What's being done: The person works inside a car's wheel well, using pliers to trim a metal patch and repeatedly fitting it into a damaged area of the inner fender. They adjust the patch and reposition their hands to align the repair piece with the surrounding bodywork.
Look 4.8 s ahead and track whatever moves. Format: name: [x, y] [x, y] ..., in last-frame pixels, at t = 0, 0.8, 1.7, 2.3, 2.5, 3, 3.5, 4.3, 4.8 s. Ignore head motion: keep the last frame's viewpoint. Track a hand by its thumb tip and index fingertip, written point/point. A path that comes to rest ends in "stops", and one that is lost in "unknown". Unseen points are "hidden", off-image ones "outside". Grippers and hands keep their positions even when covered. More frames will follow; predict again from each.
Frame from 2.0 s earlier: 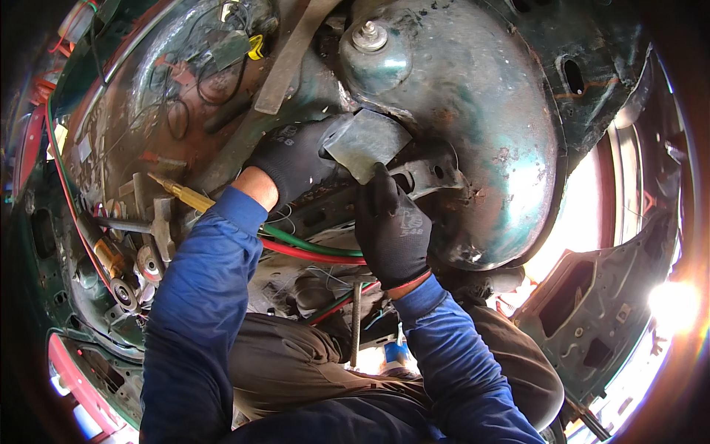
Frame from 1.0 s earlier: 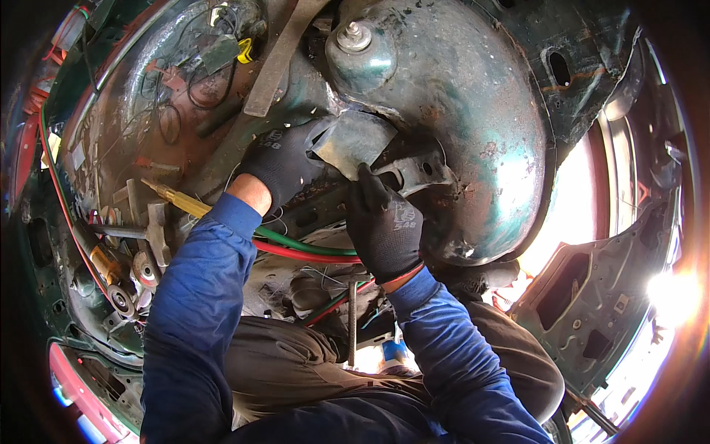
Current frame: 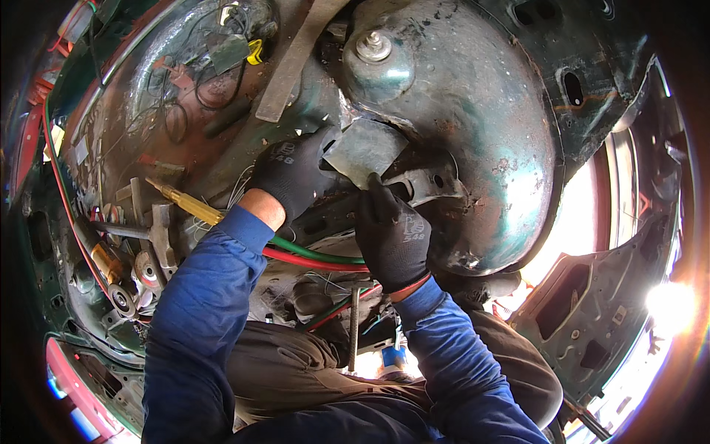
left hand: [329, 173]/[332, 136] [333, 174]/[335, 133] [343, 183]/[341, 145] [345, 175]/[339, 135] [346, 176]/[339, 136] [346, 174]/[343, 134] [335, 173]/[335, 135] [341, 187]/[334, 134] [328, 174]/[334, 132]
right hand: [365, 209]/[368, 189] [355, 210]/[367, 176] [365, 217]/[367, 193] [363, 207]/[372, 177] [365, 207]/[373, 177] [368, 207]/[372, 181] [359, 213]/[367, 177] [363, 212]/[368, 186] [375, 226]/[375, 203]

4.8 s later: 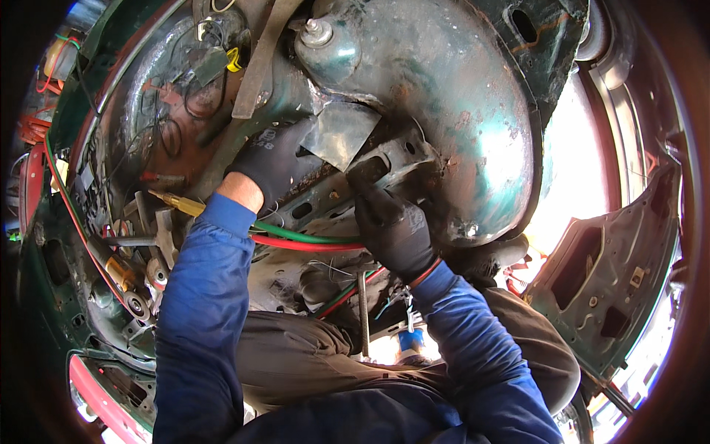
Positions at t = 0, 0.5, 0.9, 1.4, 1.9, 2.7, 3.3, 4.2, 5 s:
green-handled scriber: hidden hidden [425, 275] [425, 275] [412, 241] [355, 109] [350, 104] [352, 105] hidden
left hand: [312, 160]/[312, 120] [321, 160]/[315, 122] [317, 156]/[312, 114] [318, 154]/[313, 113] [322, 160]/[316, 120] [320, 150]/[322, 115] [321, 145]/[324, 124] [316, 153]/[322, 117] [308, 149]/[319, 115]
right hand: [361, 204]/[357, 181] [406, 295]/[408, 287] [437, 283]/[444, 281] [402, 286]/[416, 282] [418, 272]/[427, 267] [417, 153]/[390, 129] [358, 111]/[356, 98] [350, 109]/[345, 95] [377, 104]/[367, 85]

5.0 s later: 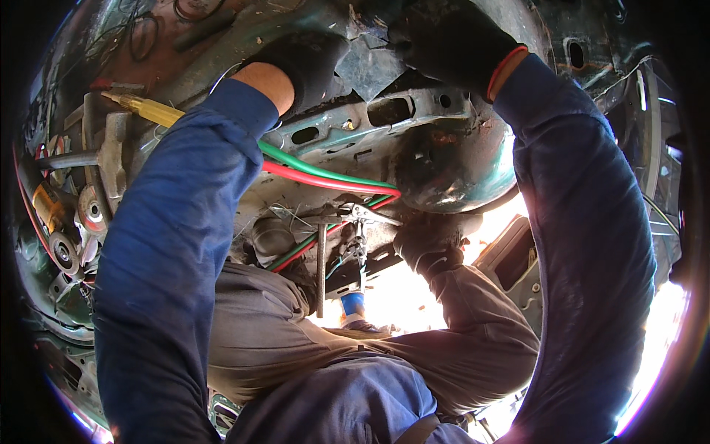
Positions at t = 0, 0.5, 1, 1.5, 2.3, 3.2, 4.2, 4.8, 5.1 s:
sheet metal patch: [369, 69] [368, 67] [369, 68] [368, 67] [370, 68] [334, 49] [488, 289] [436, 311] [409, 287]
green-handled scriber: hidden hidden hidden hidden hidden [443, 310] [539, 277] [512, 269] [637, 330]
left hand: [318, 75]/[339, 44] [315, 76]/[338, 45] [314, 75]/[338, 44] [318, 76]/[337, 47] [318, 76]/[338, 49] [299, 32]/[302, 32] [422, 354]/[425, 322] [426, 330]/[453, 260] unknown
right hand: [417, 53]/[415, 33] [414, 59]/[419, 30] [421, 53]/[417, 30] [425, 54]/[430, 45] [415, 62]/[415, 41] [438, 326]/[437, 306] [497, 313]/[485, 301] [488, 312]/[489, 272] [599, 359]/[615, 323]

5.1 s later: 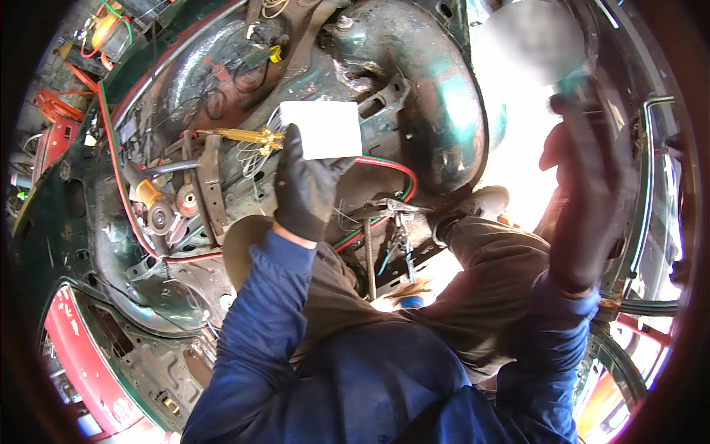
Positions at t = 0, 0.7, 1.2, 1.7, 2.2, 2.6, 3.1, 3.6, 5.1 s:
sheet metal patch: [364, 156] [329, 142] [368, 169] [353, 158] [374, 175] [380, 179] [335, 161] [374, 179] [325, 149]
green-handled scriber: [571, 89] [386, 236] [405, 208] [460, 202] [481, 194] [474, 181] [445, 184] hidden hidden
metal tin snips: [401, 241] [401, 241] [401, 241] [401, 241] [401, 241] [401, 241] [401, 241] [396, 255] [347, 248]
right hand: [551, 137]/[542, 105] [390, 259]/[385, 232] [369, 221]/[380, 211] [456, 183]/[426, 181] [446, 182]/[447, 168] [442, 176]/[438, 160] [430, 200]/[433, 205] [395, 264]/[413, 255] [340, 296]/[347, 216]

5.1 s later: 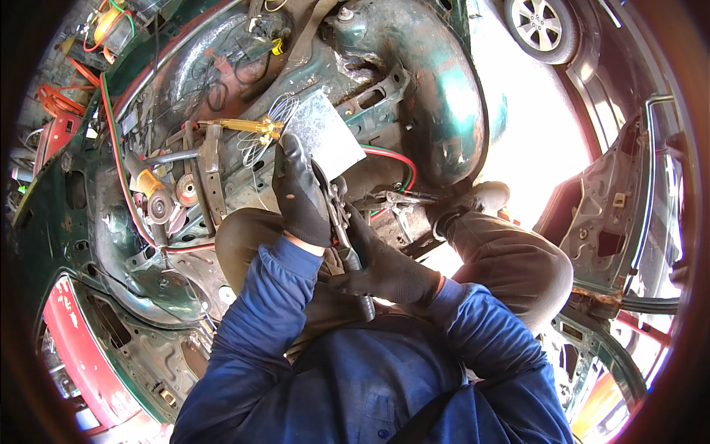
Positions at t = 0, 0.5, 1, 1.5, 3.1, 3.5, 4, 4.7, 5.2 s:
sheet metal patch: [323, 135] [291, 115] [313, 126] [332, 133] [352, 143] [353, 138] [352, 142] [353, 149] [360, 154]
metal tin snips: [343, 235] [385, 202] [378, 222] [384, 215] [400, 215] stops
left hand: [282, 136]/[303, 139] [283, 135]/[280, 125] [290, 129]/[295, 113] [312, 137]/[318, 123] [332, 140]/[337, 124] [333, 138]/[340, 120] [333, 143]/[336, 124] [332, 145]/[337, 128] [347, 152]/[351, 146]
right hand: [335, 283]/[344, 203] [396, 265]/[386, 218] [392, 274]/[384, 230] [396, 262]/[386, 224] [398, 259]/[394, 222] [399, 254]/[396, 216] [399, 252]/[396, 213] [399, 254]/[400, 242] [396, 256]/[389, 231]

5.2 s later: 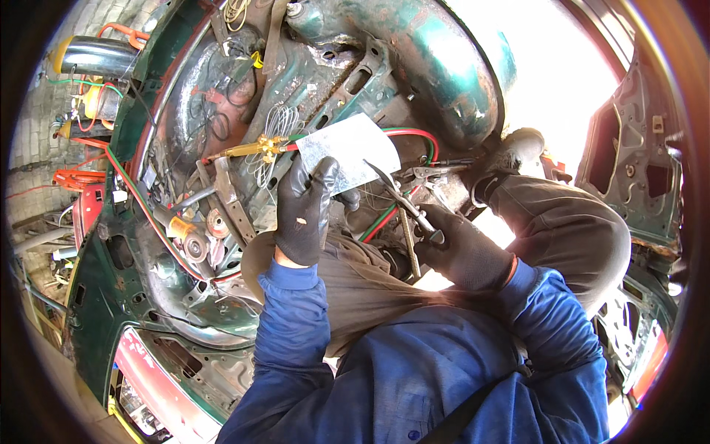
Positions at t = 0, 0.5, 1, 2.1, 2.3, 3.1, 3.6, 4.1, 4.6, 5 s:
sheet metal patch: [348, 153] [349, 155] [351, 161] [355, 172] [356, 195] [380, 193] [386, 203] stops
metal tin snips: [407, 205] [411, 208] [408, 206] [409, 205] [407, 215] [418, 225] [425, 228] [423, 232] [425, 228] [424, 226]
left hand: [329, 158]/[339, 147] [333, 164]/[343, 153] [337, 169]/[343, 153] [339, 183]/[337, 166] [352, 200]/[332, 147] [364, 195]/[351, 179] [374, 200]/[373, 183] [373, 206]/[374, 187] [374, 211]/[376, 197] [378, 210]/[376, 186]
right hand: [419, 250]/[409, 222] [419, 246]/[416, 224] [412, 244]/[409, 223] [418, 230]/[428, 218] [424, 242]/[429, 225] [432, 253]/[442, 240] [428, 253]/[442, 245] [427, 258]/[437, 250] [424, 254]/[433, 244] [426, 257]/[428, 246]

